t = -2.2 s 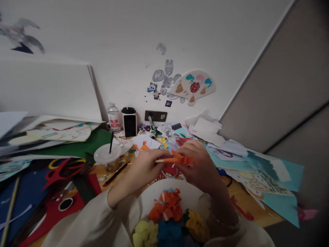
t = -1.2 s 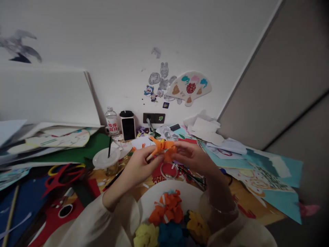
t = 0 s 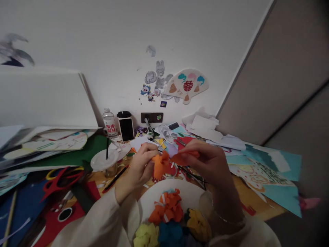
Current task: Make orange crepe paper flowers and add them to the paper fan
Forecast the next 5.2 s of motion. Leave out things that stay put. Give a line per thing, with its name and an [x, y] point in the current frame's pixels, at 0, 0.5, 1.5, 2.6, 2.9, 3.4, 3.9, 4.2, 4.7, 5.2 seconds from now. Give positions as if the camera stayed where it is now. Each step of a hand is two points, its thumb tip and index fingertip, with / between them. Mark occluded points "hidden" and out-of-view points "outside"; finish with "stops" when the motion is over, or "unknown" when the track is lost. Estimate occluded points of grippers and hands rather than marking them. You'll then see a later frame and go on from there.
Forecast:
orange crepe paper flower on a wooden stick: [161, 163] [168, 183] [175, 182] [177, 156] [179, 161] [187, 164] [179, 160] [174, 150] [171, 144] [171, 142]
left hand: [156, 161]/[160, 158] [163, 170]/[165, 168] [156, 164]/[164, 164] [166, 164]/[170, 166] [168, 167]/[171, 171] [173, 171]/[180, 174] [170, 166]/[172, 172] [166, 162]/[172, 162] [165, 159]/[169, 161] [167, 158]/[170, 164]
right hand: [181, 155]/[179, 155] [171, 173]/[171, 171] [186, 185]/[165, 174] [173, 165]/[163, 158] [172, 168]/[167, 167] [178, 178]/[169, 172] [168, 170]/[161, 157] [166, 166]/[162, 157] [167, 153]/[158, 152] [170, 148]/[169, 159]

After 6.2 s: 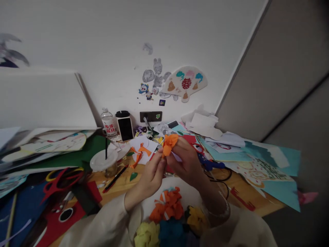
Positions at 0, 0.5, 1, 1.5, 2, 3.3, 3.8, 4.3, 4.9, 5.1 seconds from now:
orange crepe paper flower on a wooden stick: [169, 143] [173, 153] [175, 173] [178, 178] [175, 178] [170, 183] [168, 180] [165, 172] stops
left hand: [164, 161]/[170, 155] [166, 166]/[169, 171] [166, 174]/[172, 169] [167, 178]/[174, 175] [163, 174]/[161, 180] [161, 179]/[168, 175] [159, 175]/[166, 173] [156, 170]/[164, 164] [156, 166]/[163, 161] [157, 166]/[164, 162]
right hand: [167, 152]/[164, 159] [181, 153]/[166, 156] [181, 162]/[178, 167] [182, 161]/[183, 167] [189, 171]/[180, 173] [179, 172]/[174, 176] [181, 174]/[175, 167] [174, 178]/[171, 158] [170, 169]/[168, 155] [172, 171]/[171, 154]

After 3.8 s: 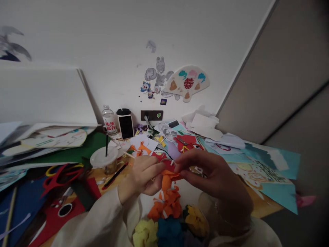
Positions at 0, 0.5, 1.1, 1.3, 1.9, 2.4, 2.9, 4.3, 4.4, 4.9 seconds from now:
orange crepe paper flower on a wooden stick: [169, 178] [165, 170] [163, 167] [165, 169] [164, 168] [150, 138] [154, 137] [138, 145] [136, 144] [143, 149]
left hand: [159, 174]/[167, 171] [156, 168]/[165, 163] [157, 165]/[164, 160] [157, 165]/[165, 161] [157, 169]/[164, 165] [146, 148]/[149, 150] [147, 146]/[149, 148] [162, 150]/[144, 158] [161, 150]/[144, 159] [162, 153]/[152, 165]
right hand: [182, 173]/[176, 166] [175, 176]/[172, 156] [170, 168]/[169, 153] [172, 169]/[172, 153] [182, 164]/[185, 152] [168, 197]/[159, 189] [166, 198]/[160, 198] [171, 159]/[173, 148] [172, 155]/[174, 145] [169, 149]/[168, 149]

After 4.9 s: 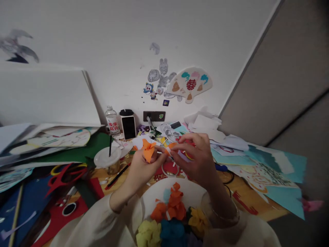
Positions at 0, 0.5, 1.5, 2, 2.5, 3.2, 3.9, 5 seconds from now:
orange crepe paper flower on a wooden stick: [148, 150] [140, 152] [155, 168] [152, 164] [134, 146] [149, 151] [145, 164] [179, 195]
orange crepe paper petal: [171, 148] hidden hidden hidden [165, 147] [171, 154] [172, 146] [184, 183]
left hand: [166, 154]/[157, 165] [163, 151]/[149, 164] [166, 159]/[164, 167] [167, 157]/[163, 168] [157, 149]/[142, 161] [165, 155]/[161, 163] [160, 150]/[152, 165] [170, 179]/[177, 173]
right hand: [174, 150]/[173, 150] [169, 154]/[168, 150] [175, 153]/[173, 158] [174, 153]/[174, 158] [188, 146]/[188, 151] [174, 158]/[177, 154] [169, 148]/[175, 141] [186, 182]/[187, 175]

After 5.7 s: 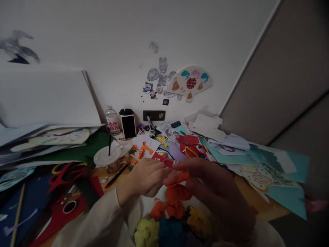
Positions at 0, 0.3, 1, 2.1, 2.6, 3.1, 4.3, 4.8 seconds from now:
orange crepe paper flower on a wooden stick: [176, 189] [172, 172] [175, 157] [170, 146] [166, 149] [162, 147] [165, 158] [172, 154]
orange crepe paper petal: [178, 178] [170, 163] hidden hidden hidden hidden hidden hidden
left hand: [166, 178]/[169, 178] [163, 175]/[168, 178] [165, 165]/[172, 163] [164, 155]/[171, 155] [157, 151]/[159, 147] [154, 146]/[153, 151] [161, 156]/[156, 146] [157, 152]/[155, 147]
right hand: [185, 185]/[173, 168] [199, 178]/[172, 142] [166, 176]/[167, 135] [162, 153]/[155, 148] [167, 152]/[162, 149] [167, 149]/[163, 148] [169, 159]/[170, 157] [178, 153]/[177, 150]

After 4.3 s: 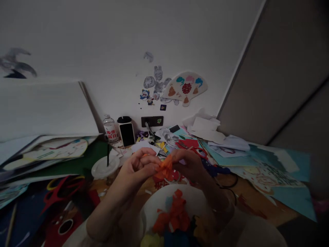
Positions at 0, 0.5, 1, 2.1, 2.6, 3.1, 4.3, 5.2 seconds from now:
orange crepe paper flower on a wooden stick: [166, 167] [173, 162] hidden [152, 153] [140, 145] [144, 147] [145, 152] [151, 156]
orange crepe paper petal: hidden hidden [166, 164] [175, 166] [165, 152] [168, 155] [163, 148] hidden
right hand: [170, 168]/[171, 166] [178, 161]/[177, 157] [166, 170]/[162, 164] [173, 174]/[164, 163] [166, 183]/[157, 166] [174, 158]/[168, 141] [167, 157]/[165, 157] [170, 163]/[168, 167]

